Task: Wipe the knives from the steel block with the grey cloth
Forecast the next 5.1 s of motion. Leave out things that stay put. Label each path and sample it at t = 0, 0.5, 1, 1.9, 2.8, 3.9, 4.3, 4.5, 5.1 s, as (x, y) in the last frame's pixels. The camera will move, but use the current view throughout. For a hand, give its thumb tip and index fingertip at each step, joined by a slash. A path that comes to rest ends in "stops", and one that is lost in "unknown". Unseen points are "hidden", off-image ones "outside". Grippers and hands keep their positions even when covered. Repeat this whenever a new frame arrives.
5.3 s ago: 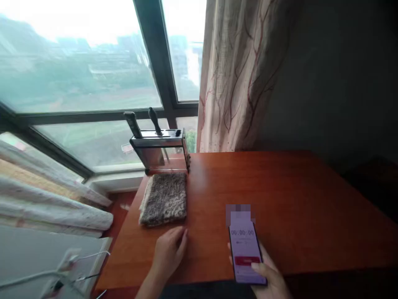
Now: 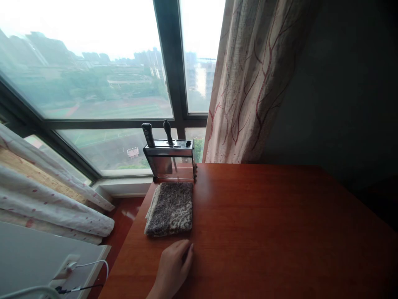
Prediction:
grey patterned cloth: (170, 209) (170, 209) (170, 209) (173, 205) (212, 218) (212, 222) stops
steel knife block: (171, 162) (171, 162) (171, 162) (171, 162) (171, 162) (171, 158) (190, 160) (203, 162) (213, 163)
left hand: (192, 246)/(190, 258) (192, 247)/(190, 259) (194, 245)/(198, 246) (175, 212)/(180, 197) (217, 231)/(222, 211) (156, 159)/(145, 147) (172, 163)/(165, 150) (186, 166)/(179, 150) (193, 185)/(187, 172)

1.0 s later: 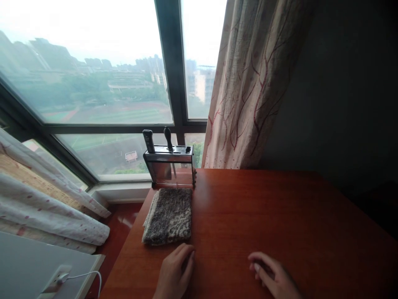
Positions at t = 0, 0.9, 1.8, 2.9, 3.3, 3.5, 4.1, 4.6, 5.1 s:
grey patterned cloth: (169, 217) (171, 212) (211, 226) (211, 230) (211, 230) (211, 230) (211, 230) (214, 230) (217, 227)
steel knife block: (170, 168) (170, 168) (170, 168) (170, 164) (189, 166) (202, 168) (212, 169) stops
left hand: (193, 254)/(197, 256) (174, 220)/(179, 203) (217, 239)/(222, 218) (155, 165)/(145, 153) (172, 170)/(164, 156) (185, 172)/(179, 157) (192, 191)/(187, 178) (197, 229)/(196, 213) (200, 227)/(200, 212)

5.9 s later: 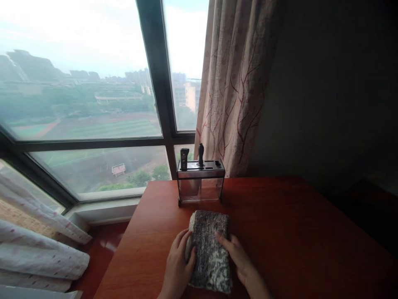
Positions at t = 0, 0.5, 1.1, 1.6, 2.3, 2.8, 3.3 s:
grey patterned cloth: (209, 249) (211, 245) (212, 246) (212, 246) (215, 245) (222, 250) (218, 251)
black-handled cleaver: (187, 174) (187, 174) (187, 172) (185, 156) (178, 151) (202, 220) (203, 229)
left hand: (192, 247)/(192, 233) (185, 231)/(186, 224) (192, 157)/(190, 153) (186, 138)/(186, 136) (146, 116)/(153, 121) (172, 198)/(175, 196) (175, 215)/(174, 217)
right hand: (217, 232)/(212, 234) (225, 229)/(216, 231) (228, 237)/(220, 232) (228, 239)/(219, 236) (230, 235)/(219, 235) (243, 232)/(223, 230) (233, 236)/(219, 234)

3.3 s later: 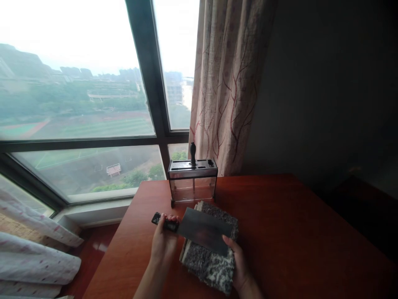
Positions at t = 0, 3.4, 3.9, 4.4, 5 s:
grey patterned cloth: (209, 252) hidden hidden (218, 246) (215, 247)
black-handled cleaver: (196, 229) (211, 240) (210, 235) (207, 230) (209, 233)
left hand: (166, 216)/(166, 219) (177, 234)/(180, 241) (179, 233)/(181, 237) (175, 232)/(179, 235) (178, 234)/(185, 236)

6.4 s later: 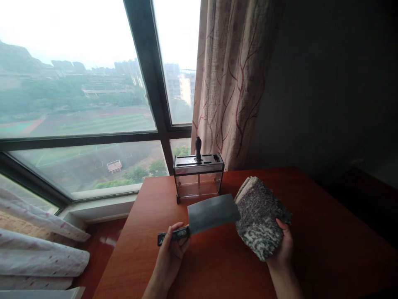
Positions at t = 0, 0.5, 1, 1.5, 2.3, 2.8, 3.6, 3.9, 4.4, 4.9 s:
grey patterned cloth: (261, 218) (232, 215) (210, 229) (235, 215) (217, 227) (238, 224) (223, 229) (239, 220) (220, 232) (223, 218)
black-handled cleaver: (204, 217) (203, 219) (173, 240) (205, 220) (181, 236) (205, 221) (190, 230) (204, 218) (187, 233) (190, 230)
left hand: (175, 228)/(181, 225) (177, 230)/(187, 223) (185, 233)/(190, 229) (183, 231)/(192, 225) (181, 229)/(189, 223) (183, 228)/(193, 224) (182, 228)/(190, 224) (181, 229)/(189, 222) (184, 230)/(190, 224) (184, 232)/(190, 224)
right hand: (277, 218)/(268, 210) (224, 235)/(227, 212) (204, 255)/(199, 224) (223, 225)/(227, 205) (216, 248)/(207, 223) (235, 243)/(228, 221) (219, 251)/(213, 226) (225, 237)/(232, 215) (214, 256)/(209, 228) (214, 236)/(212, 208)

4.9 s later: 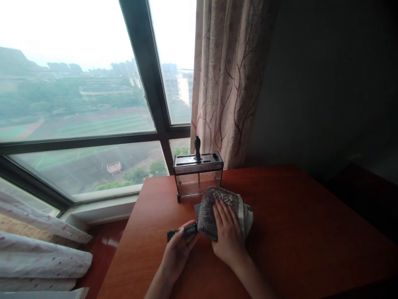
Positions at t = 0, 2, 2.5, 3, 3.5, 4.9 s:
grey patterned cloth: (223, 215) (237, 231) (247, 222) (245, 224) (242, 226) (215, 239)
black-handled cleaver: (191, 228) (208, 216) (205, 214) (205, 214) (209, 213) (216, 217)
right hand: (215, 233)/(213, 206) (252, 217)/(240, 215) (255, 222)/(250, 220) unknown

